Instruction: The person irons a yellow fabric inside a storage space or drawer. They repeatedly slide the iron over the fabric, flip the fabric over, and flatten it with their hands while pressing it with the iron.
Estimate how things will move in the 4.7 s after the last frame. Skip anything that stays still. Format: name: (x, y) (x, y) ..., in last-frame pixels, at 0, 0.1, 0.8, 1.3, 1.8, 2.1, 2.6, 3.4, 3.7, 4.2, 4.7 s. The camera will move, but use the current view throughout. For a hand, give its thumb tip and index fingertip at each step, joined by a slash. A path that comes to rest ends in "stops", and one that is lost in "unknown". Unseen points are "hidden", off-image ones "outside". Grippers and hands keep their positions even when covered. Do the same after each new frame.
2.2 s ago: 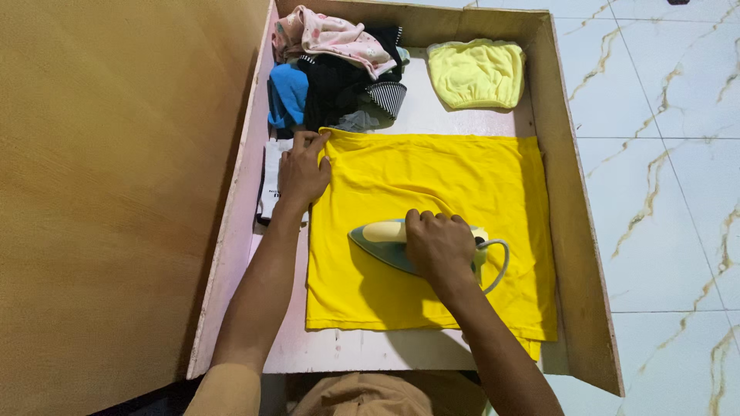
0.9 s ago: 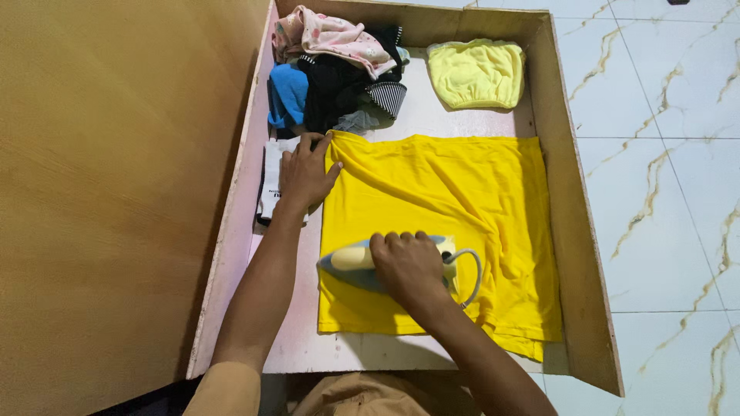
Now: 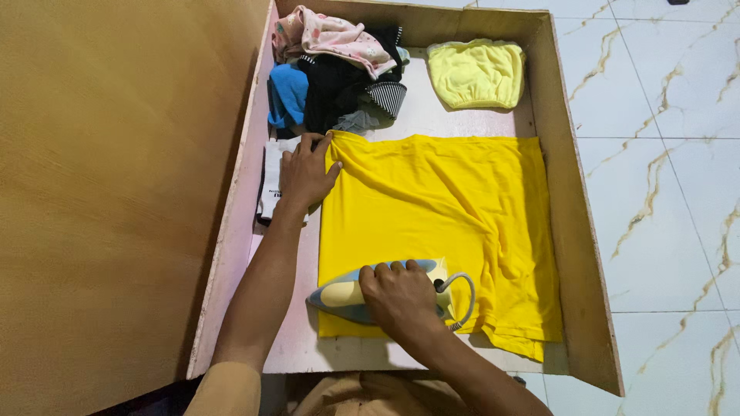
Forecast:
blue and cream clothes iron: (377, 296) (377, 285) (377, 284) (380, 299) (383, 286) (383, 272) (381, 276) (386, 275) (383, 250) (383, 270) (381, 249)
right hand: (378, 289)/(379, 285) (374, 277)/(379, 275) (377, 279)/(378, 276) (383, 296)/(384, 292) (387, 280)/(386, 279) (380, 263)/(383, 262) (381, 272)/(383, 269) (387, 269)/(388, 268) (380, 239)/(383, 241) (383, 262)/(386, 261) (378, 239)/(380, 238)

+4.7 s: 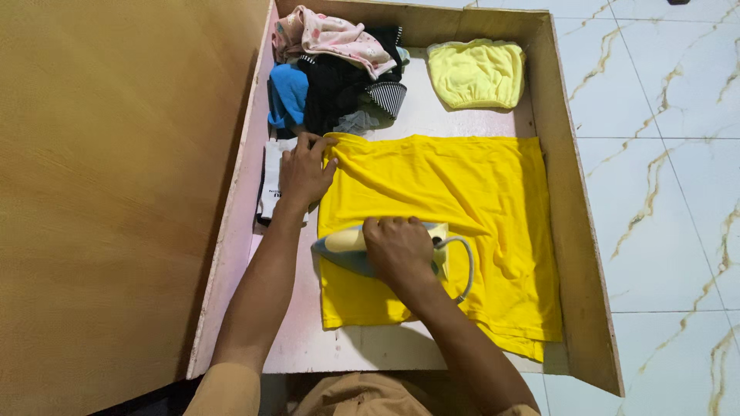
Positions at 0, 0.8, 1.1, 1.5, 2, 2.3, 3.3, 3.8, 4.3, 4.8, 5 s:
blue and cream clothes iron: (380, 248) (384, 255) (385, 264) (384, 268) (381, 246) (385, 288) (381, 251) (383, 271) (383, 270) (382, 258) (382, 263)
right hand: (377, 239)/(380, 238) (380, 244)/(384, 246) (386, 255)/(388, 257) (382, 259)/(385, 259) (375, 233)/(379, 236) (386, 281)/(386, 278) (377, 241)/(380, 241) (382, 262)/(385, 261) (382, 260)/(385, 260) (380, 248)/(383, 250) (381, 255)/(383, 254)

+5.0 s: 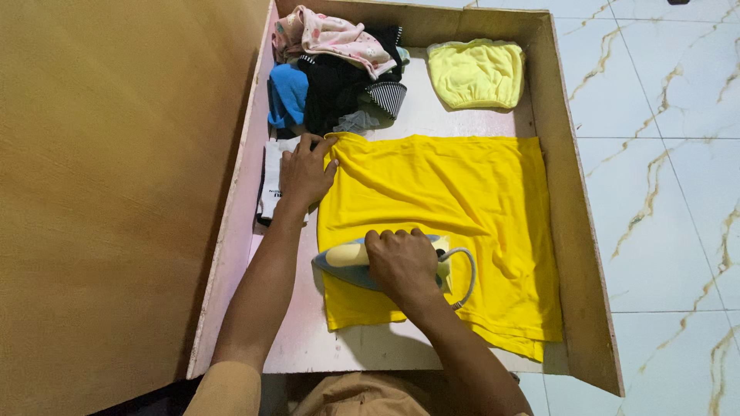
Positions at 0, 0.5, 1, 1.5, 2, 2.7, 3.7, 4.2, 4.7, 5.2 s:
blue and cream clothes iron: (382, 262) (381, 261) (382, 251) (386, 245) (388, 228) (395, 229) (395, 247) (462, 160) (473, 174) (471, 191)
bright yellow fabric: (441, 231) (441, 230) (443, 228) (443, 225) (442, 222) (442, 216) (441, 219) (438, 227) (433, 232) (430, 243)
left hand: (336, 165)/(333, 141) (336, 164)/(333, 140) (337, 164)/(334, 140) (336, 164)/(333, 140) (337, 162)/(333, 140) (338, 161)/(333, 137) (334, 157)/(328, 133) (412, 258)/(419, 216) (424, 233)/(422, 190) (434, 270)/(429, 228)
right hand: (381, 254)/(383, 253) (379, 251)/(382, 252) (379, 240)/(381, 240) (382, 231)/(385, 234) (384, 210)/(388, 213) (390, 211)/(398, 213) (395, 242)/(400, 230) (469, 151)/(493, 145) (472, 162)/(493, 164) (467, 176)/(487, 172)

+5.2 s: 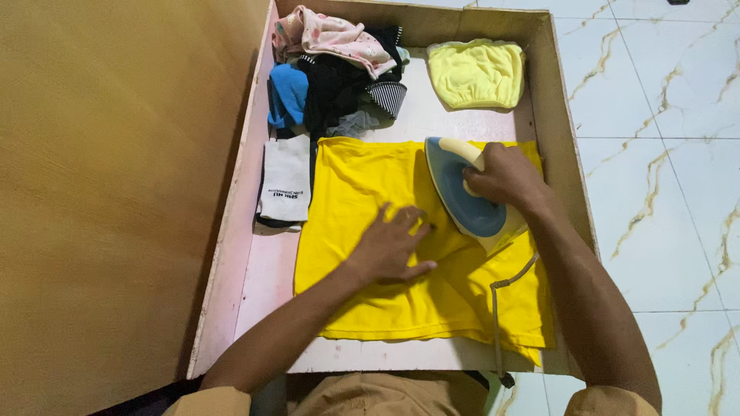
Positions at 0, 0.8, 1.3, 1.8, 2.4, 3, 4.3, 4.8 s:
blue and cream clothes iron: (469, 190) (486, 185) (492, 194) (495, 205) (485, 202) (484, 208) (475, 206) (471, 186)
left hand: (433, 269)/(427, 227) (394, 188)/(386, 156) (388, 184)/(383, 153) (364, 174)/(363, 152) stops
right hand: (465, 175)/(486, 171) (479, 159)/(506, 157) (486, 169)/(509, 168) (488, 177)/(510, 175) (481, 175)/(501, 172) (480, 179)/(500, 177) (469, 177)/(490, 174) (465, 158)/(487, 156)

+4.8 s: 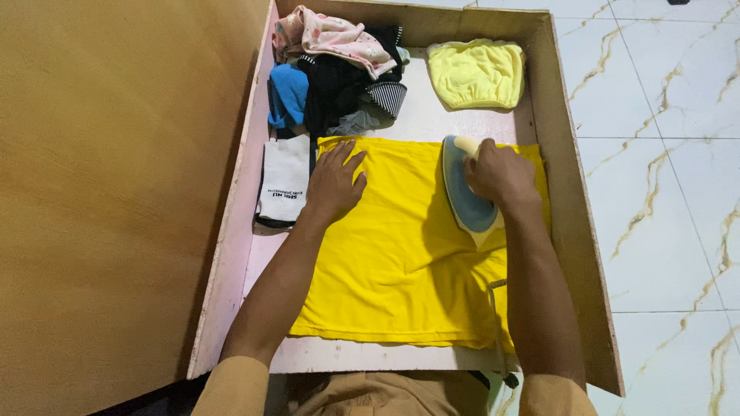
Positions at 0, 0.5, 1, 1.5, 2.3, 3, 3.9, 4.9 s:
blue and cream clothes iron: (472, 187) (472, 185) (473, 199) (477, 213) (477, 202) (493, 197) (475, 174) (462, 184)
left hand: (364, 175)/(362, 152) (364, 174)/(363, 152) (364, 175)/(363, 151) (364, 174)/(363, 151) (364, 175)/(363, 151) (364, 175)/(363, 151) (356, 165)/(352, 149) (322, 149)/(319, 145)
right hand: (465, 158)/(488, 157) (466, 156)/(488, 154) (466, 173)/(488, 168) (470, 185)/(491, 182) (469, 177)/(491, 173) (491, 171)/(511, 170) (469, 148)/(490, 141) (452, 170)/(462, 146)

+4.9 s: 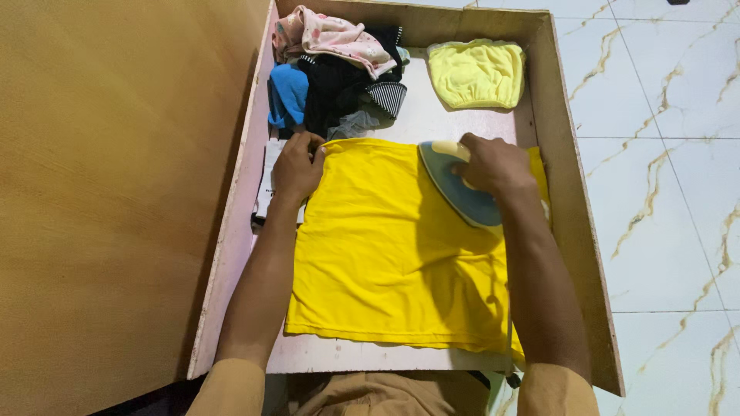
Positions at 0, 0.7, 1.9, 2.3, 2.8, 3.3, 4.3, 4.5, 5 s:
blue and cream clothes iron: (464, 184) (422, 166) (454, 169) (414, 165) (462, 166) (418, 165) (419, 168) (401, 170) (474, 175)
left hand: (323, 149)/(321, 144) (318, 146)/(316, 138) (319, 161)/(324, 139) stops
right hand: (453, 170)/(464, 146) (417, 154)/(426, 147) (455, 146)/(453, 146) (410, 145)/(410, 145) (459, 148)/(461, 145) (414, 145)/(416, 146) (415, 148)/(417, 148) (398, 148)/(399, 151) (473, 157)/(471, 152)

